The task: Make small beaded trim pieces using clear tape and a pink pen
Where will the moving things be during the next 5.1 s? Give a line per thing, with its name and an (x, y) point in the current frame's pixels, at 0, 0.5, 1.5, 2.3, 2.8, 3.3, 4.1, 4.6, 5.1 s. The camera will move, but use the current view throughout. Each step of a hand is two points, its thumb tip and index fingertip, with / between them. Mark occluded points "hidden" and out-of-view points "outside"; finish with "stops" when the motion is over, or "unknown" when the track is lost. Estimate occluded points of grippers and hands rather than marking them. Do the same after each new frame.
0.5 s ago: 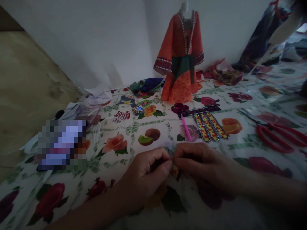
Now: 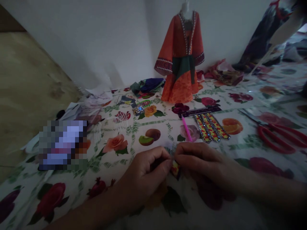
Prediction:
left hand: (173, 161)/(170, 171) (173, 166)/(174, 174) (172, 163)/(170, 170) (171, 167)/(170, 177) (173, 165)/(171, 174) (167, 163)/(171, 169) (171, 167)/(170, 174) (168, 165)/(170, 169) (172, 162)/(170, 169)
right hand: (173, 159)/(181, 171) (171, 162)/(181, 173) (175, 166)/(180, 171) (177, 169)/(179, 173) (176, 167)/(179, 171) (174, 163)/(179, 168) (175, 169)/(179, 173) (174, 163)/(179, 167) (173, 159)/(179, 164)

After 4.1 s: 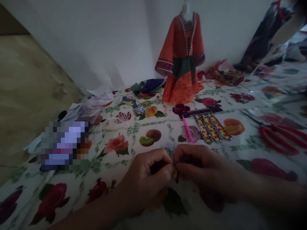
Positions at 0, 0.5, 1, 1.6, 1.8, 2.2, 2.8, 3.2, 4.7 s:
right hand: (176, 170)/(180, 174) (175, 164)/(180, 168) (174, 160)/(180, 165) (176, 160)/(180, 162) (176, 167)/(179, 170) (178, 172)/(179, 174) (180, 173)/(180, 174) stops

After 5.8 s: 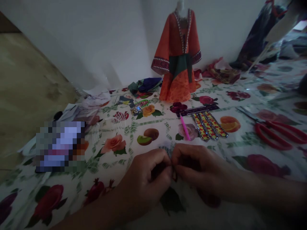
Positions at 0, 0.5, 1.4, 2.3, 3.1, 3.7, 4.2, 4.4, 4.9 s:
small multicolored beaded trim piece: (175, 174) (172, 169) (172, 166) (171, 163) (173, 168) stops
left hand: (170, 170)/(168, 178) (165, 163)/(166, 171) (170, 161)/(169, 166) (170, 158)/(169, 162) (171, 161)/(171, 168) (170, 162)/(171, 167) (171, 162)/(170, 168) (171, 162)/(170, 169) (171, 165)/(169, 173)
right hand: (175, 171)/(178, 173) (174, 167)/(178, 170) (173, 162)/(176, 164) (174, 158)/(176, 158) (174, 164)/(178, 168) (174, 163)/(178, 167) (174, 164)/(177, 167) (175, 165)/(177, 169) (176, 166)/(179, 169)

